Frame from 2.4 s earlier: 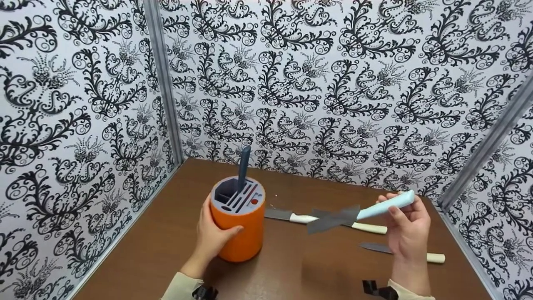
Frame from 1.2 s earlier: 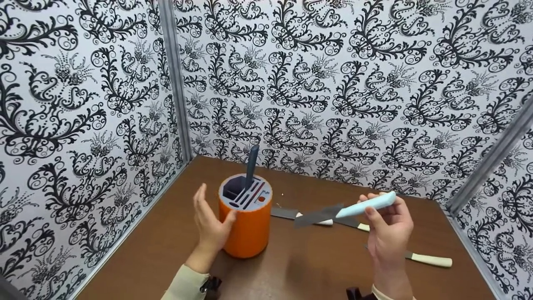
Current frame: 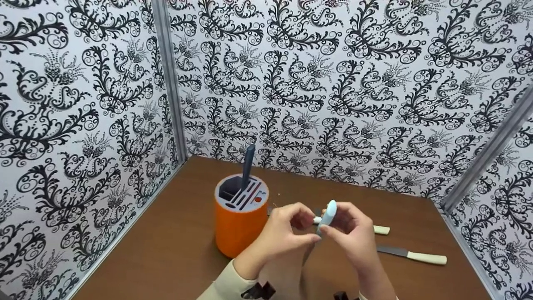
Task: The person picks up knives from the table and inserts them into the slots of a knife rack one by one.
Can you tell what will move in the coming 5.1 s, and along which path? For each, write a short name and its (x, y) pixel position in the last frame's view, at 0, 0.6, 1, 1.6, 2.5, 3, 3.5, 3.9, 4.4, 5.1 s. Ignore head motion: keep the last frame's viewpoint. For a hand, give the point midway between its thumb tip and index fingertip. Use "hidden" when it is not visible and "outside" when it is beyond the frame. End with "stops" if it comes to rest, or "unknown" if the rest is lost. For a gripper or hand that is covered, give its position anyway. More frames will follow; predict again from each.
light blue-handled knife: (321, 227) (320, 225) (320, 225) (319, 227) (313, 223) (290, 208) (272, 198) (253, 192) (233, 180) (234, 175)
left hand: (318, 231) (320, 232) (321, 230) (323, 233) (319, 227) (297, 209) (279, 197) (254, 189) (225, 177) (228, 173)
right hand: (327, 221) (324, 219) (323, 217) (322, 220) (352, 204) (305, 216) (274, 221) (262, 224) (256, 222) (256, 221)

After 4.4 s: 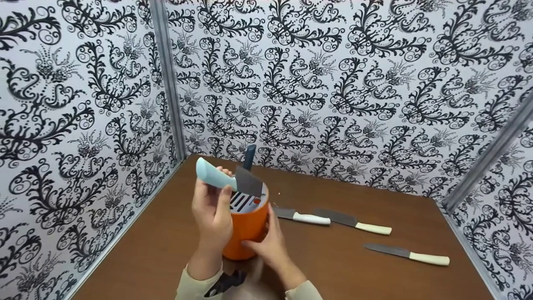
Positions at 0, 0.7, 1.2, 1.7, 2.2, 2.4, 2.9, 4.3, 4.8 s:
light blue-handled knife: (233, 182) (234, 176) (241, 177) (249, 174) (255, 178) (258, 179) (258, 179) (255, 184) (255, 184)
left hand: (226, 179) (229, 174) (239, 173) (253, 173) (258, 179) (260, 180) (258, 180) (225, 185) (226, 204)

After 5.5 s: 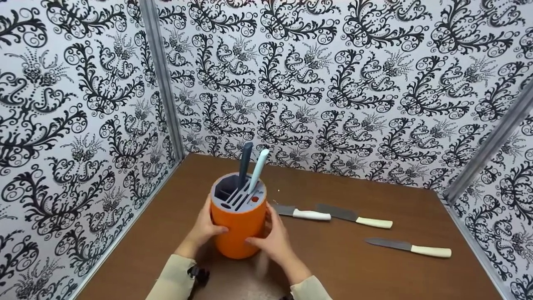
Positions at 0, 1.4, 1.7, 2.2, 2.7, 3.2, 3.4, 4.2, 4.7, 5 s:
white-handled knife: (294, 212) (295, 211) (296, 210) (297, 209) (300, 207) (332, 206) (341, 209) (333, 220) (316, 227) (312, 229)
left hand: (227, 209) (227, 209) (228, 208) (227, 209) (226, 208) (227, 209) (226, 209) (227, 208) (226, 208) (202, 192)
right hand: (257, 221) (318, 222) (321, 225) (320, 228) (326, 223) (358, 197) (362, 192) (339, 194) (321, 198) (315, 199)

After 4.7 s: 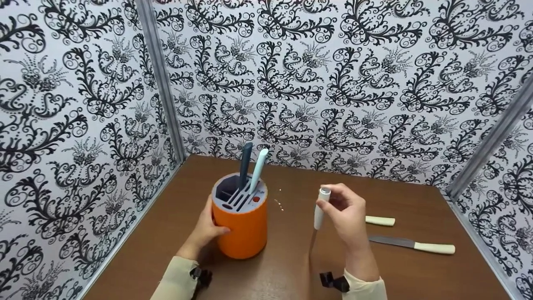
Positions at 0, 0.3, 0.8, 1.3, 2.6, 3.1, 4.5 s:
white-handled knife: (317, 226) (313, 228) (312, 232) (302, 235) (294, 230) (293, 230) (286, 225)
left hand: (227, 208) (203, 193) (233, 192) (263, 194) (302, 227) (300, 226) (291, 221)
right hand: (321, 197) (316, 198) (311, 201) (303, 205) (296, 209) (296, 210) (316, 195)

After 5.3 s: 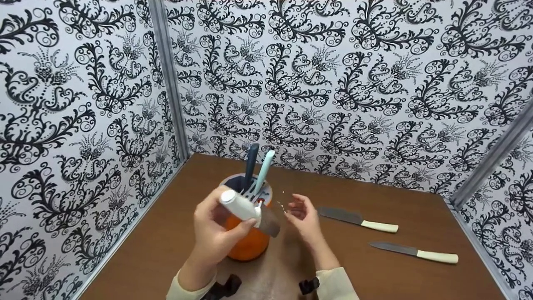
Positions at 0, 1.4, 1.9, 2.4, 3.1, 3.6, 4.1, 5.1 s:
white-handled knife: (257, 217) (207, 176) (211, 174) (219, 174) (237, 184) (238, 186) (239, 191) (239, 191)
left hand: (252, 211) (195, 175) (202, 170) (215, 169) (240, 177) (242, 181) (232, 175) (223, 191)
right hand: (291, 208) (263, 217) stops

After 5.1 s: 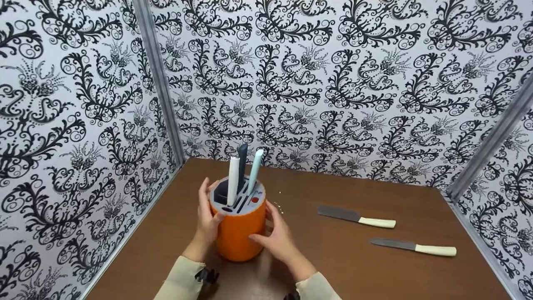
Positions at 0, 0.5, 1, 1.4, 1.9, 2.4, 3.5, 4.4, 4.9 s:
left hand: (217, 195) (224, 207) stops
right hand: (259, 219) (261, 217) (260, 217) (265, 217) (317, 207) (385, 213) (404, 227) (394, 228) (386, 223)

